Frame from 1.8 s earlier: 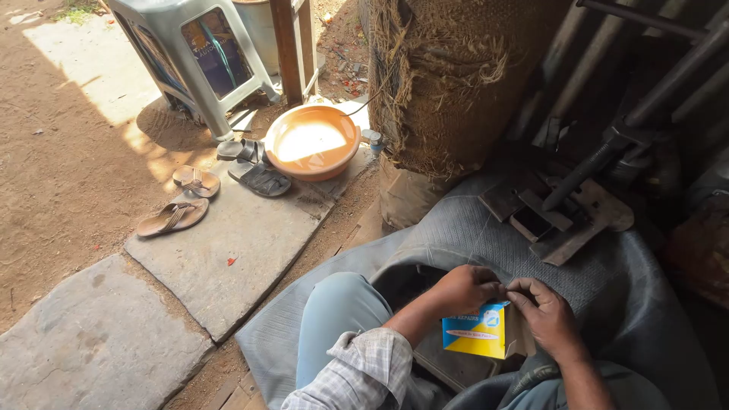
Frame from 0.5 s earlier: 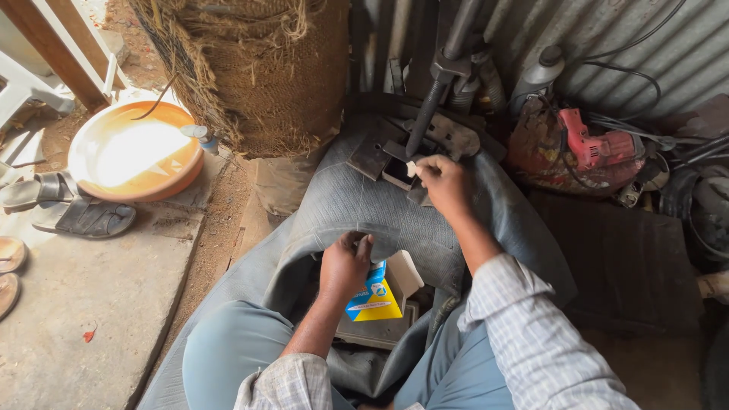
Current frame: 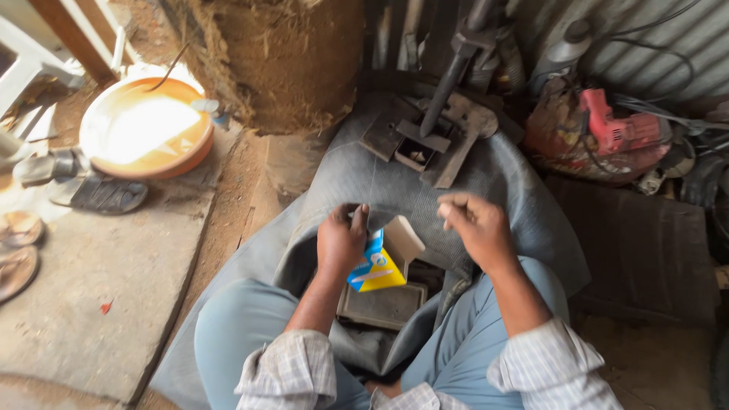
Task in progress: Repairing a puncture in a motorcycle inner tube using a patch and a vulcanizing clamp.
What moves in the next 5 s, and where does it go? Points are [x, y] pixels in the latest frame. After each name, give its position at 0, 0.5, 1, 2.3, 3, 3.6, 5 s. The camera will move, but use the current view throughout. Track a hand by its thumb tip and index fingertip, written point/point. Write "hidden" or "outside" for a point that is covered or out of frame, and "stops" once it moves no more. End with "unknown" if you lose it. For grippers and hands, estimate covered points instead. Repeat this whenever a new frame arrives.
blue and yellow cardboard box: [383, 260] [372, 268] [391, 247] [380, 299] stops
yellow and white cardboard scrap: hidden hidden hidden [422, 223] [416, 233] [420, 223] [454, 121]
left hand: [365, 205]/[362, 210] [360, 208]/[356, 217] [365, 199]/[371, 214] [414, 240]/[402, 235] [408, 243]/[404, 234] [396, 222]/[396, 222] [391, 239]/[393, 233]
right hand: [447, 207]/[443, 201] [405, 278]/[399, 268] [425, 236]/[430, 227] [429, 222]/[427, 222] [420, 233]/[418, 230] [421, 225]/[419, 222] [453, 116]/[454, 114]

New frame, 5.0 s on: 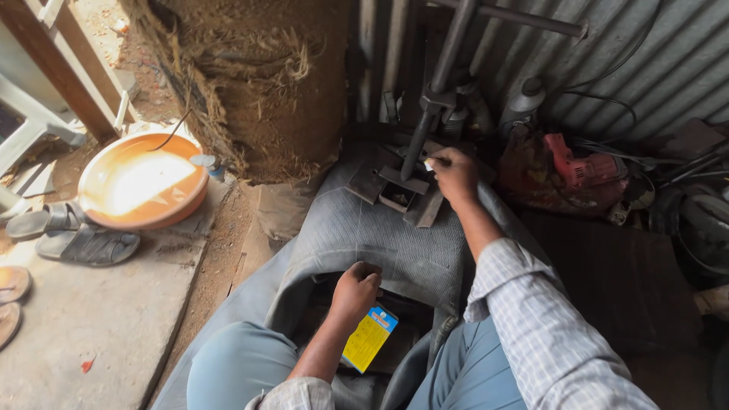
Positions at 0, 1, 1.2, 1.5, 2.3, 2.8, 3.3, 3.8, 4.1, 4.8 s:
blue and yellow cardboard box: [369, 338] [369, 338] [369, 338] [369, 338] [364, 344] [397, 307] [400, 307] [380, 284] [414, 268] [514, 160]
blue cardboard flap: hidden hidden hidden hidden hidden hidden hidden [462, 288] [450, 284] [422, 275]
left hand: [377, 276]/[379, 270] [381, 264]/[381, 264] [383, 263]/[383, 264] [365, 251]/[363, 253] [351, 254]/[356, 259] [401, 303]/[378, 281] [405, 285]/[391, 285] [381, 261]/[371, 261] [376, 257]/[365, 256] [426, 298]/[411, 295]
right hand: [429, 160]/[430, 158] [378, 288]/[381, 263] [383, 287]/[385, 258] [397, 277]/[393, 267] [369, 326]/[368, 317] [419, 274]/[410, 271] [414, 270]/[409, 269] [448, 257]/[440, 254] [443, 267]/[443, 272] [422, 247]/[420, 253]

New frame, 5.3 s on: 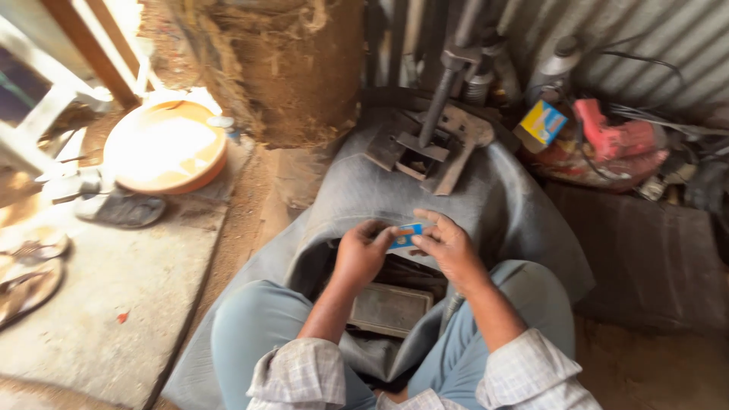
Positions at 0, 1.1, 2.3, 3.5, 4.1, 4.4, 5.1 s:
blue cardboard flap: [406, 235] [411, 226] [394, 222] [406, 227] [400, 232] [390, 237] [375, 230]
left hand: [394, 228]/[391, 231] [369, 210]/[378, 218] [378, 215]/[380, 215] [405, 233]/[400, 231] [400, 232]/[396, 230] [383, 224]/[387, 230] [374, 217]/[376, 228]
right hand: [415, 237]/[414, 216] [423, 224]/[419, 218] [411, 225]/[412, 218] [413, 220]/[410, 214] [405, 239]/[408, 232] [399, 238]/[401, 234] [423, 156]/[422, 150]

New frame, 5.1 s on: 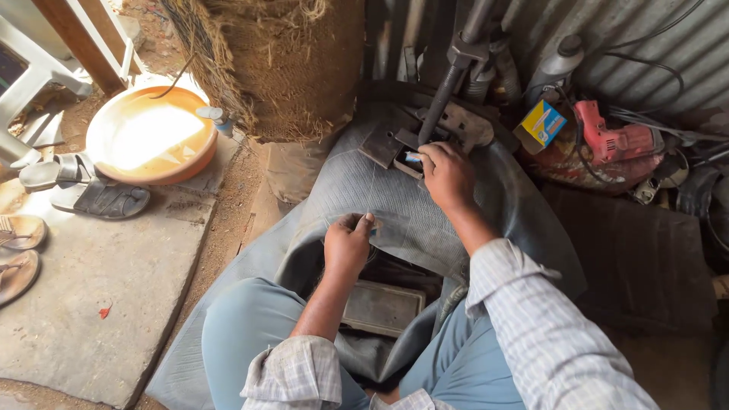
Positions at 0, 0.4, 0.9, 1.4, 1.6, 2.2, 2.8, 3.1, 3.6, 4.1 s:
blue cardboard flap: [372, 228] [383, 230] [386, 226] [382, 225] [384, 219] [398, 231] [396, 240] [402, 225] [394, 219] [396, 227]
left hand: [371, 215]/[373, 226] [384, 217]/[383, 224] [385, 218]/[386, 221] [379, 223]/[377, 216] [379, 220]/[377, 212] [393, 225]/[391, 223] [394, 227]/[394, 232] [365, 214]/[367, 217] [380, 221]/[382, 218] [395, 230]/[391, 226]
right hand: [423, 153]/[422, 147] [411, 209]/[407, 198] [417, 204]/[417, 198] [467, 122]/[468, 117] [454, 159]/[451, 153] [403, 230]/[400, 222] [401, 233]/[404, 228] [407, 225]/[406, 221] [404, 225]/[405, 226] [399, 231]/[399, 228]

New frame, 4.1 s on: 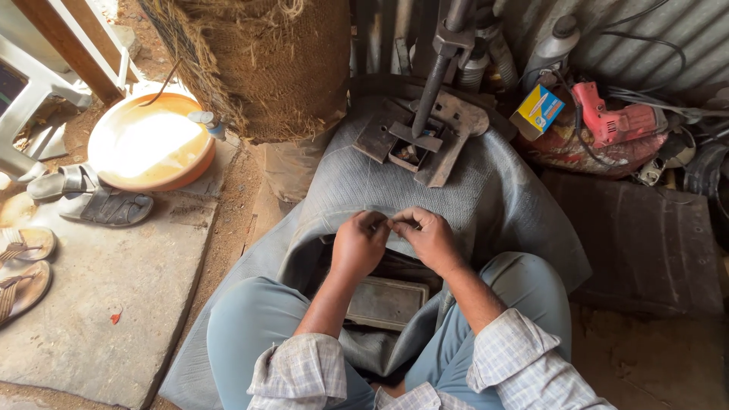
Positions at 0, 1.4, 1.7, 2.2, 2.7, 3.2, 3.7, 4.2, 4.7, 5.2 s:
blue cardboard flap: [390, 222] hidden [386, 216] [446, 133] hidden hidden hidden hidden hidden hidden
small yellow matchbox: hidden hidden hidden hidden hidden [368, 235] [392, 225] [383, 223] [368, 234] [381, 233]
left hand: [388, 224]/[384, 221] [369, 212]/[369, 213] [382, 214]/[381, 205] [375, 213]/[370, 209] [370, 219]/[364, 215] [367, 216]/[369, 208] [379, 211]/[376, 212] [366, 209]/[372, 210] [362, 213]/[369, 213] [374, 206]/[395, 210]
right hand: [392, 225]/[393, 223] [460, 111]/[458, 111] [397, 211]/[393, 207] [450, 133]/[451, 130] [426, 131]/[427, 128] [436, 162]/[428, 162] [395, 231]/[398, 222] [390, 236]/[395, 226] [380, 253]/[373, 238] [382, 247]/[385, 240]

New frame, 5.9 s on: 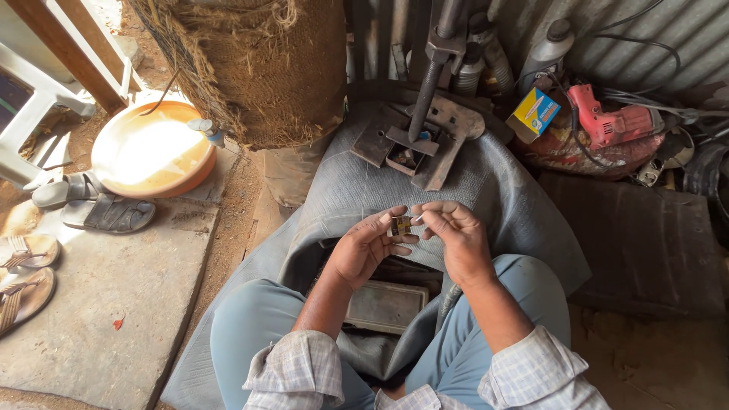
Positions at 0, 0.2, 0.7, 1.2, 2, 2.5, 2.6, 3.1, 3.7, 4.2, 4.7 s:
small yellow matchbox: [400, 225] [399, 225] [391, 215] [390, 216] [385, 219] stops
matchstick: [417, 218] [423, 221] [425, 210] [416, 200] [407, 152] [403, 159] stops
left hand: [385, 215]/[408, 209] [392, 218]/[400, 206] [394, 225]/[389, 201] [393, 226]/[379, 194] [390, 225]/[376, 203] stops
right hand: [427, 214]/[424, 209] [433, 213]/[432, 207] [422, 216]/[421, 209] [417, 200]/[418, 195] [412, 153]/[416, 153] [408, 157]/[411, 158] [407, 158]/[412, 159] [409, 159]/[413, 163] [412, 158]/[415, 162] stops

